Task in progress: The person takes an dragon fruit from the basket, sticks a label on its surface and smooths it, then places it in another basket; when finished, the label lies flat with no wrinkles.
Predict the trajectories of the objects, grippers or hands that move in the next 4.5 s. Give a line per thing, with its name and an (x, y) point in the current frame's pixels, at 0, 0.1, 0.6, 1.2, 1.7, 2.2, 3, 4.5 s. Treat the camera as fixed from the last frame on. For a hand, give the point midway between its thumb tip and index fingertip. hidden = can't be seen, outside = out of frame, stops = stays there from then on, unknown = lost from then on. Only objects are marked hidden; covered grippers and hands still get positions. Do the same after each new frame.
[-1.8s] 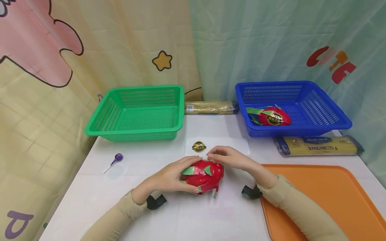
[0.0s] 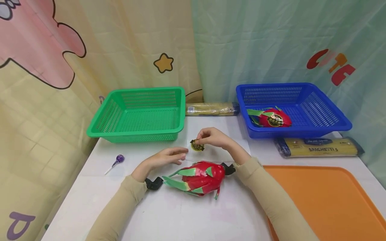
red dragon fruit: (202, 177) (202, 177) (202, 177) (202, 168) (203, 167) (201, 168) (202, 170) (200, 174)
round gold and black label: (197, 145) (198, 145) (206, 148) (209, 156) (207, 163) (205, 162) (205, 166) (203, 174)
left hand: (184, 154) (184, 153) (196, 172) (200, 169) (201, 169) (203, 164) (200, 160) (196, 170)
right hand: (196, 142) (197, 143) (202, 146) (205, 154) (205, 161) (200, 156) (198, 153) (201, 169)

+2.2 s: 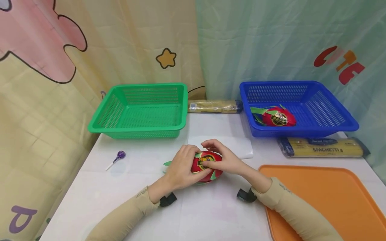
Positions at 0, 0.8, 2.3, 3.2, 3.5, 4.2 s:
red dragon fruit: (203, 167) (203, 168) (201, 173) (252, 142) (279, 113) (310, 104)
round gold and black label: (206, 161) (207, 165) (204, 173) (265, 138) (294, 111) (312, 101)
left hand: (204, 163) (202, 159) (197, 168) (200, 130) (218, 123) (251, 125)
right hand: (201, 155) (199, 152) (202, 167) (262, 133) (295, 107) (319, 98)

